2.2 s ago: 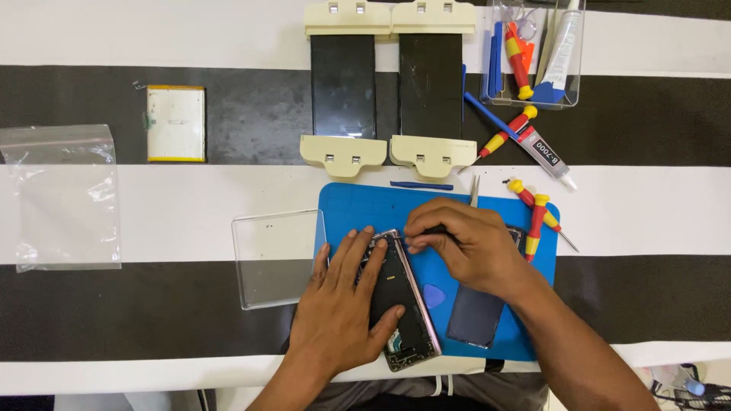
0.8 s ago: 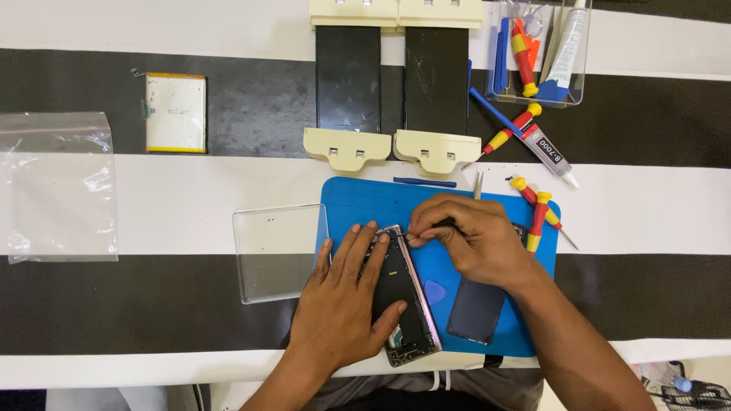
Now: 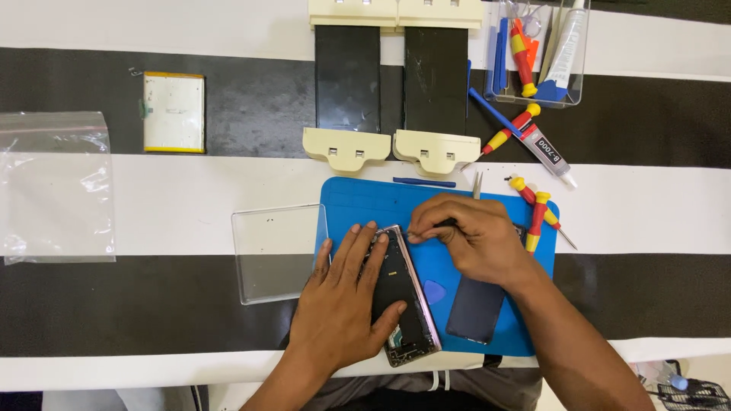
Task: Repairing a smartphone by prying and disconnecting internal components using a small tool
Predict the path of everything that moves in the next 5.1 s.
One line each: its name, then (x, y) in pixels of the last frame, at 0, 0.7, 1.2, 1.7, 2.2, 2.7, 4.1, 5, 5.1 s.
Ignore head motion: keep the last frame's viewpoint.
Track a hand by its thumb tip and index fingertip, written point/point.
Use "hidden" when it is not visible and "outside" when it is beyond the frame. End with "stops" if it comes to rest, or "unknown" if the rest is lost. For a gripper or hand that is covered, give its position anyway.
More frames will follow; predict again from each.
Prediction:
small black precision screwdriver: (436, 226) (437, 225) (436, 227) (439, 236) (437, 252) (437, 261) (419, 282) (539, 319) (543, 326)
left hand: (405, 302)/(384, 236) (405, 302)/(385, 236) (404, 302)/(385, 236) (405, 301)/(384, 236) (405, 302)/(385, 236) (405, 302)/(384, 236) (403, 303)/(384, 237) (381, 317)/(388, 306) (379, 327)/(380, 319)
right hand: (422, 223)/(417, 230) (424, 222)/(418, 228) (423, 222)/(420, 229) (423, 234)/(422, 246) (424, 251)/(425, 268) (431, 259)/(428, 278) (429, 284)/(422, 302) (529, 323)/(521, 318) (538, 329)/(531, 324)

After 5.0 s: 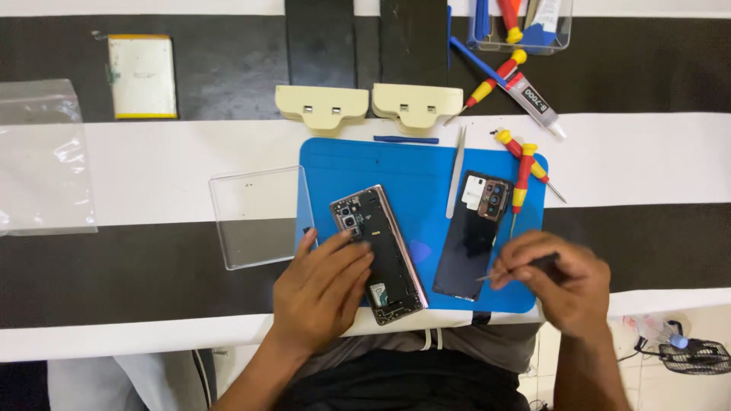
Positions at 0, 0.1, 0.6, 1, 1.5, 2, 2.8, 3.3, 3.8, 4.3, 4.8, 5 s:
small black precision screwdriver: (525, 266) (530, 275) (519, 282) (478, 272) (458, 232) (435, 244) (429, 262) (445, 245) hidden hidden hidden hidden
black flexible charging coil sheet: (385, 258) (385, 258) (385, 258) (385, 258) (385, 258) (385, 258) (385, 258) (379, 233) (379, 233) (378, 234) (387, 233) (403, 233)
left hand: (365, 272)/(371, 259) (363, 281)/(364, 273) (404, 312)/(407, 276) (411, 301)/(417, 262) (418, 293)/(410, 240) (368, 277)/(368, 250) (364, 288)/(373, 259) (363, 287)/(371, 258) (366, 282)/(361, 248) (361, 280)/(357, 246) (375, 282)/(375, 251) (391, 284)/(397, 248)
right hand: (515, 271)/(507, 267) (525, 277)/(519, 273) (515, 286)/(510, 281) (465, 273)/(462, 267) (441, 235)/(438, 234) (420, 251)/(415, 229) (403, 264)/(406, 232) (407, 247)/(405, 234) (397, 278)/(403, 231) (403, 280)/(408, 250) (421, 270)/(420, 252) (432, 262)/(428, 248)

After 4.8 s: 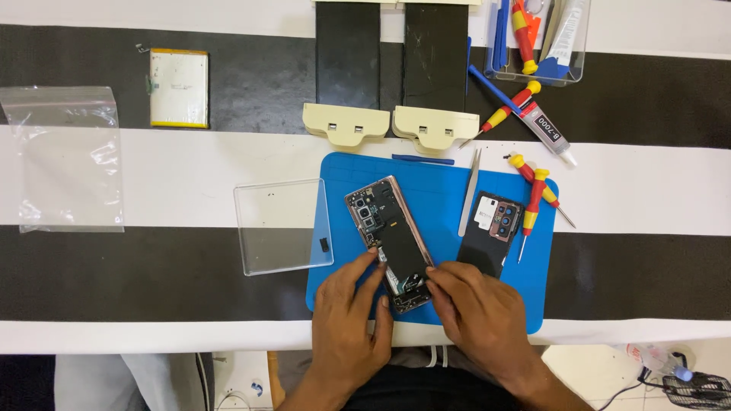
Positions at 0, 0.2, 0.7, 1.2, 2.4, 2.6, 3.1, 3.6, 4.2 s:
black flexible charging coil sheet: (403, 251) (419, 251) (434, 239) (427, 239) (398, 251) (399, 252) (398, 251) (390, 252) (388, 251)
left hand: (384, 298)/(385, 266) (399, 300)/(407, 265) (423, 296)/(432, 263) (409, 296)/(414, 261) (376, 285)/(372, 251) (375, 287)/(374, 253) (378, 288)/(384, 256) (375, 289)/(381, 256) (377, 296)/(385, 256)
right hand: (429, 288)/(429, 270) (440, 280)/(437, 266) (444, 261)/(450, 246) (446, 255)/(444, 250) (412, 292)/(422, 249) (422, 288)/(423, 248) (417, 293)/(419, 254) (401, 252)/(391, 224) (406, 253)/(389, 223)

